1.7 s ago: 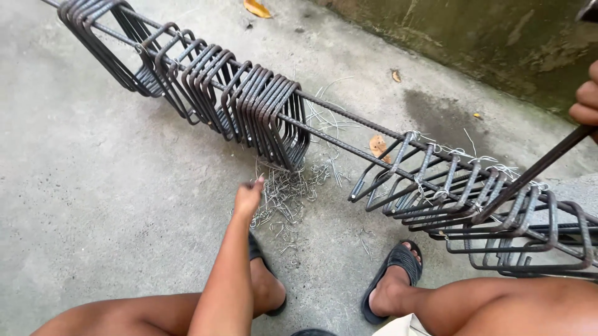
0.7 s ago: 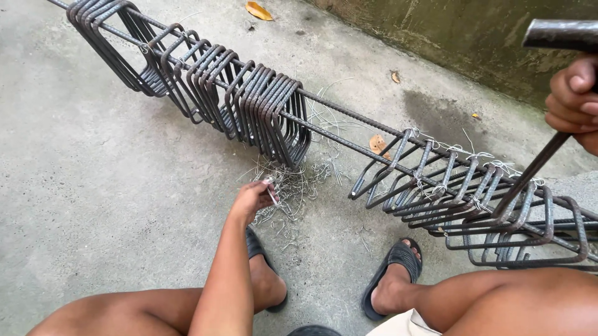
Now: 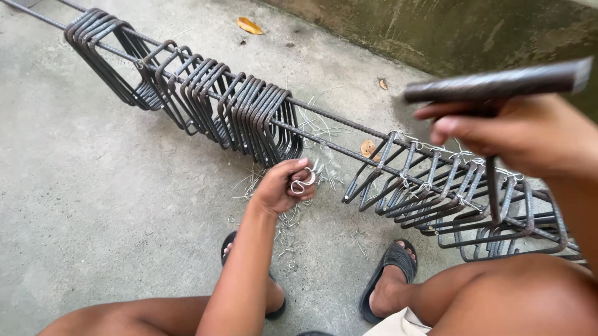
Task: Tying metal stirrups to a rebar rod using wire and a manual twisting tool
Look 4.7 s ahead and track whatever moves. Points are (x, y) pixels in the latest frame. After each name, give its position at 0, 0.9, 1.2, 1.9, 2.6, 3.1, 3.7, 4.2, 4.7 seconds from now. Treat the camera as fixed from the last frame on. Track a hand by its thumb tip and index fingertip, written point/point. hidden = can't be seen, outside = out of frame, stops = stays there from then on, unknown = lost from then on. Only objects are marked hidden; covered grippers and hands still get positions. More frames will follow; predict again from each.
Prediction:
T-handled metal twisting tool: (491, 117) (410, 133) (414, 126) (404, 142) (371, 171) (364, 166) (386, 161) (391, 156) (384, 157)
bent piece of tie wire: (305, 181) (378, 163) (379, 158) (378, 159) (310, 141) (306, 127) (321, 119) (325, 119) (313, 142)
left hand: (305, 162)/(295, 177) (375, 170)/(357, 154) (372, 166)/(375, 156) (373, 166)/(379, 164) (291, 136)/(285, 127) (279, 128)/(277, 118) (299, 124)/(298, 121) (297, 129)/(315, 123) (273, 129)/(290, 165)
right hand: (443, 129)/(423, 110) (381, 148)/(393, 159) (371, 139)/(385, 146) (368, 155)/(384, 158) (330, 175)/(340, 187) (331, 163)/(322, 164) (348, 162)/(338, 161) (356, 157)/(356, 158) (347, 172)/(345, 170)

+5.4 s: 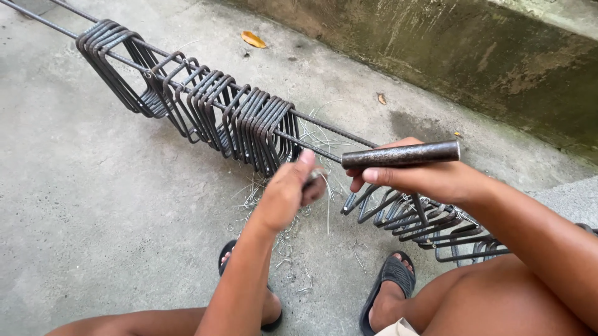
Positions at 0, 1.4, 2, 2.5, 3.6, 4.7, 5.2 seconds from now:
T-handled metal twisting tool: (406, 166) (410, 173) (465, 200) (506, 209) (474, 185) (461, 172) (470, 186)
bent piece of tie wire: (324, 185) (299, 168) (363, 181) (405, 186) (390, 160) (375, 188) (387, 201)
left hand: (310, 151)/(306, 199) (293, 145)/(299, 169) (373, 148)/(356, 178) (422, 159)/(405, 181) (392, 139)/(402, 153) (400, 142)/(411, 139) (420, 137)/(419, 162)
right hand: (360, 178)/(352, 186) (373, 180)/(368, 186) (419, 215)/(437, 217) (451, 226)/(476, 217) (401, 211)/(424, 193) (406, 170)/(400, 154) (412, 179)/(409, 174)

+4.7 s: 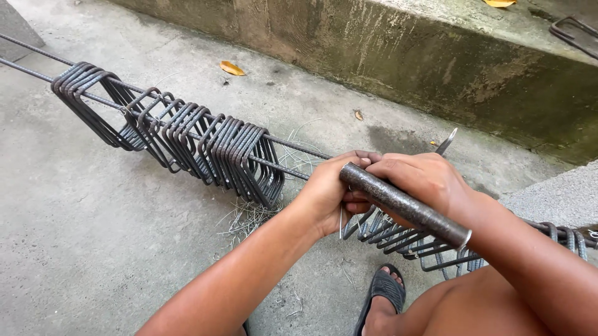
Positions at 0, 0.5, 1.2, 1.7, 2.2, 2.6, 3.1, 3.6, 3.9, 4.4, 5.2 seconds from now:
T-handled metal twisting tool: (416, 189) (423, 202) (415, 178) (402, 129) (394, 142) (402, 158) (410, 197) (402, 208) (392, 199) (379, 166) (358, 167)
bent piece of tie wire: (342, 207) (352, 220) (359, 161) (341, 122) (348, 132) (354, 152) (359, 212) (354, 214) hidden hidden hidden
left hand: (365, 161)/(376, 156) (380, 155)/(381, 179) (351, 120)/(367, 155) (316, 104)/(332, 149) (333, 128)/(321, 140) (343, 148)/(329, 154) (349, 223)/(342, 248) (348, 222)/(331, 224) (340, 209)/(320, 207) (320, 192)/(308, 187) (331, 169)/(327, 194)
right hand: (366, 189)/(359, 174) (369, 198)/(367, 194) (363, 157)/(376, 158) (352, 112)/(362, 146) (367, 116)/(372, 138) (357, 161)/(370, 186) (368, 209)/(384, 230) (363, 213)/(390, 224) (356, 202)/(384, 215) (336, 170)/(361, 183) (327, 170)/(340, 177)

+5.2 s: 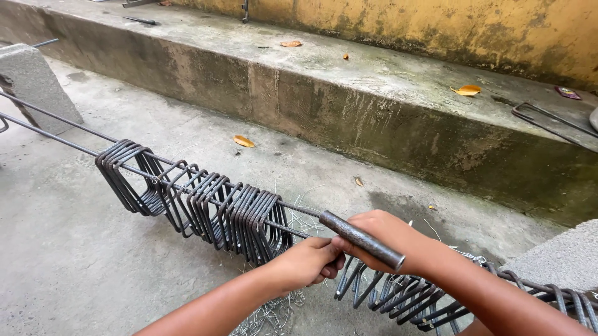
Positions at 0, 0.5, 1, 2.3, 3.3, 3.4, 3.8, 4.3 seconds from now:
T-handled metal twisting tool: (366, 241) (373, 235) (366, 249) (387, 242) (381, 310) (372, 323) (348, 333) outside
bent piece of tie wire: hidden (338, 224) hidden (338, 235) (278, 270) (278, 283) (264, 304) (276, 323)
left hand: (341, 242)/(339, 266) (330, 224)/(329, 251) (328, 232)/(321, 262) (337, 238)/(317, 246) (269, 287)/(266, 301) (268, 301)/(268, 317) (266, 315)/(272, 322) (278, 330)/outside
right hand: (339, 244)/(351, 250) (339, 227)/(350, 235) (335, 248)/(342, 253) (347, 222)/(365, 246) (390, 320)/(390, 312) (391, 322)/(391, 316) outside/(375, 335) outside

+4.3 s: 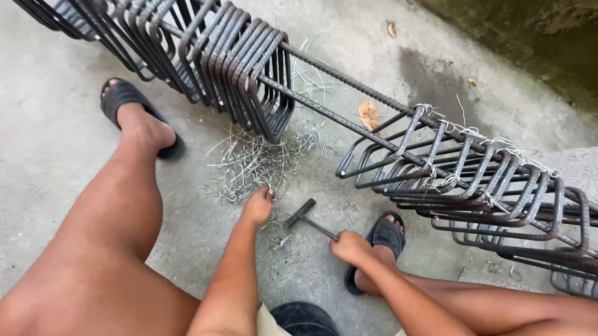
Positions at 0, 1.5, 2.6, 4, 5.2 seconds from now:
T-handled metal twisting tool: (321, 230) (323, 212) (324, 210) (330, 215) (329, 205)
bent piece of tie wire: (268, 187) (300, 202) hidden hidden (300, 197)
left hand: (270, 193)/(271, 200) (299, 206)/(301, 213) (298, 210)/(297, 216) (297, 216)/(295, 221) (296, 200)/(299, 208)
right hand: (332, 241)/(341, 248) (330, 220)/(334, 240) (328, 220)/(334, 236) (332, 225)/(333, 240) (334, 219)/(333, 236)

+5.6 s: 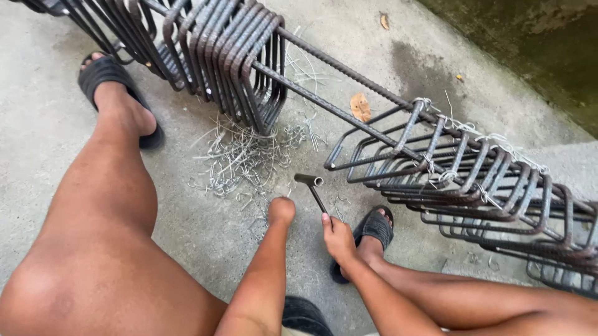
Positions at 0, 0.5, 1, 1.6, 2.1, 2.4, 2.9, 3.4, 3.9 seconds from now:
T-handled metal twisting tool: (320, 203) (318, 200) (311, 201) (313, 213) stops
bent piece of tie wire: (289, 192) (292, 192) (270, 195) (306, 150) (470, 29) (404, 37) (361, 27) (384, 32) (418, 29)
left hand: (285, 195)/(287, 204) (286, 200)/(288, 208) (267, 191)/(277, 191) (295, 133)/(300, 119) (465, 52)/(485, 22) outside (360, 15)/(387, 15) (387, 1)/(410, 35) (446, 2)/(447, 40)
right hand: (324, 216)/(325, 231) (325, 215)/(325, 231) (313, 216)/(318, 221) (329, 145)/(318, 144) (449, 106)/(429, 100) (418, 75)/(413, 77) (415, 56)/(406, 55) (427, 72)/(402, 77) (426, 73)/(431, 93)

